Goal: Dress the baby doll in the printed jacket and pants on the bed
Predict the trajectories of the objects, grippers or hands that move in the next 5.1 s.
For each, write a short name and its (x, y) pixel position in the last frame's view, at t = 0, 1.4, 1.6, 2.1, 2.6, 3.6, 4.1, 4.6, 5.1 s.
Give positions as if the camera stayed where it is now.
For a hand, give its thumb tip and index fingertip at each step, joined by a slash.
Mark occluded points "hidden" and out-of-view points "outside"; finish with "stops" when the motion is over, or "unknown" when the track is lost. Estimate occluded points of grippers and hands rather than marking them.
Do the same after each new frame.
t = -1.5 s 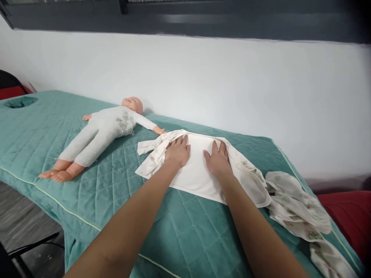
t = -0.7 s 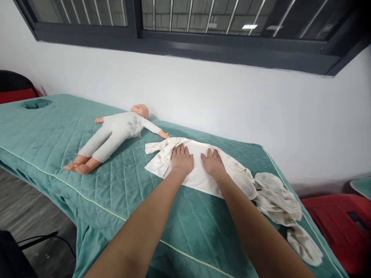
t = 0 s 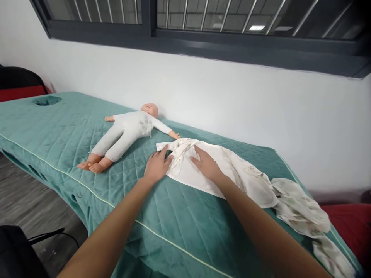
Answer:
printed baby jacket: (212, 166) (217, 167) (220, 170) (221, 170) (214, 173) (215, 172) (223, 168) (218, 168) (213, 170)
left hand: (170, 155)/(167, 145) (166, 170)/(170, 162) (171, 168)/(173, 167) (170, 174)/(176, 167) (189, 173)/(187, 173) (194, 164)/(192, 172) (196, 174)/(202, 170) (196, 177)/(197, 170) (196, 176)/(197, 170)
right hand: (192, 155)/(195, 145) (198, 147)/(196, 141) (197, 147)/(197, 141) (199, 147)/(201, 142) (202, 146)/(204, 140) (204, 146)/(205, 142) (195, 149)/(192, 147) (192, 151)/(191, 149) (226, 156)/(225, 150)

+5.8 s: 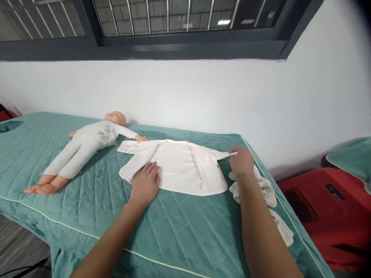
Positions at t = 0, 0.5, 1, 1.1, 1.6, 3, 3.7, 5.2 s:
printed baby jacket: (177, 166) (170, 161) (169, 164) (169, 165) (169, 163) (168, 164) (168, 164) (173, 164)
left hand: (157, 173)/(160, 167) (190, 167)/(192, 160) (196, 158)/(199, 147) (196, 158)/(198, 147) (197, 159)/(199, 158) (191, 152)/(195, 150) (189, 150)/(193, 148) (202, 193)/(200, 190)
right hand: (233, 158)/(227, 153) (237, 151)/(240, 149) (232, 161)/(236, 157) (235, 159)/(237, 154) (230, 159)/(232, 154) (232, 157)/(233, 149) (225, 153)/(224, 147) (208, 152)/(205, 147)

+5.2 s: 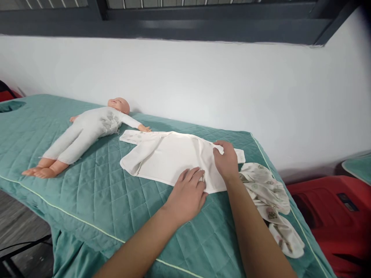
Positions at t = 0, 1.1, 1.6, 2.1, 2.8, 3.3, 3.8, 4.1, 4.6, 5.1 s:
printed baby jacket: (177, 158) (183, 161) (183, 161) (183, 161) (183, 161) (183, 161) (163, 165) (167, 163) stops
baby doll: (93, 125) (93, 125) (100, 121) (95, 111) (180, 144) (182, 147) (188, 149) (193, 156) (195, 155) (196, 155)
left hand: (207, 192)/(205, 188) (53, 147)/(47, 139) (75, 117)/(86, 124) (68, 106)/(87, 115) (163, 144)/(170, 140) (162, 143)/(169, 148) (155, 143)/(155, 138) (146, 137)/(149, 137) (143, 135)/(145, 132) (151, 139)/(153, 138)
right hand: (216, 148)/(214, 143) (121, 160)/(117, 151) (114, 104)/(123, 105) (99, 81)/(111, 83) (186, 119)/(193, 119) (189, 118)/(192, 115) (153, 134)/(157, 129) (156, 132)/(161, 127) (155, 136)/(165, 136) (156, 139)/(164, 136)

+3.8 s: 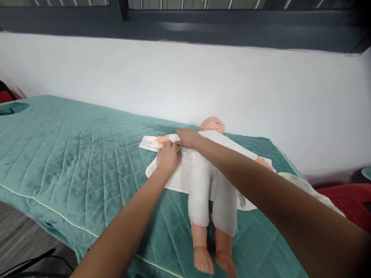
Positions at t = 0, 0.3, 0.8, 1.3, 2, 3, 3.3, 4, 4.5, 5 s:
printed baby jacket: (181, 174) (187, 172) (188, 172) (187, 173) (187, 170) (180, 169) (229, 185) (191, 153) (189, 156) (193, 153)
baby doll: (212, 158) (220, 166) (225, 166) (224, 166) (225, 163) (213, 162) (207, 163) (205, 162) stops
left hand: (177, 152)/(176, 146) (168, 145)/(170, 145) (166, 144)/(166, 140) (175, 148)/(176, 146) (173, 144)/(168, 146) (198, 136)/(198, 144) (209, 134)/(207, 141) (216, 178)/(220, 171) (188, 185)/(191, 180) (204, 171)/(204, 165)
right hand: (174, 142)/(177, 137) (179, 141)/(183, 135) (181, 145)/(188, 144) (179, 148)/(185, 145) (245, 152)/(246, 158) (236, 154)/(236, 158) (228, 157)/(227, 157) (224, 158)/(222, 157) stops

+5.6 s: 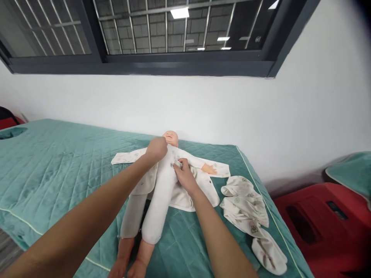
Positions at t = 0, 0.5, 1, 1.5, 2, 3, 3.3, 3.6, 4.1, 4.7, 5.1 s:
printed baby jacket: (148, 176) (200, 184) (190, 185) (182, 187) (184, 184) (181, 180) (173, 171) (154, 172) (153, 170) (148, 167) (150, 167)
baby doll: (161, 170) (158, 169) (155, 165) (155, 164) (154, 166) (154, 170) stops
left hand: (164, 143)/(164, 146) (184, 152)/(184, 151) (198, 161)/(203, 161) (197, 159)/(199, 157) (196, 166)/(197, 162) unknown

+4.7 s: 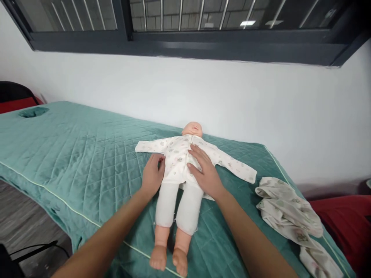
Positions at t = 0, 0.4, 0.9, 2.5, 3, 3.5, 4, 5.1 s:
printed baby jacket: (183, 160) (184, 161) (187, 160) (210, 172) (163, 161) (158, 162) (157, 165) hidden
printed baby pants: (289, 214) (289, 214) (289, 214) (289, 214) (289, 214) (286, 213) (296, 230) hidden
left hand: (165, 160)/(167, 159) (164, 184)/(167, 170) (162, 183)/(165, 177) (145, 161)/(147, 169) (145, 164)/(139, 173) (144, 169)/(138, 180) (147, 174)/(138, 184) unknown
right hand: (189, 164)/(187, 150) (195, 187)/(197, 168) (206, 186)/(212, 170) (232, 180)/(230, 177) (244, 220)/(242, 219) (313, 221)/(320, 223) (306, 223)/(305, 225) unknown

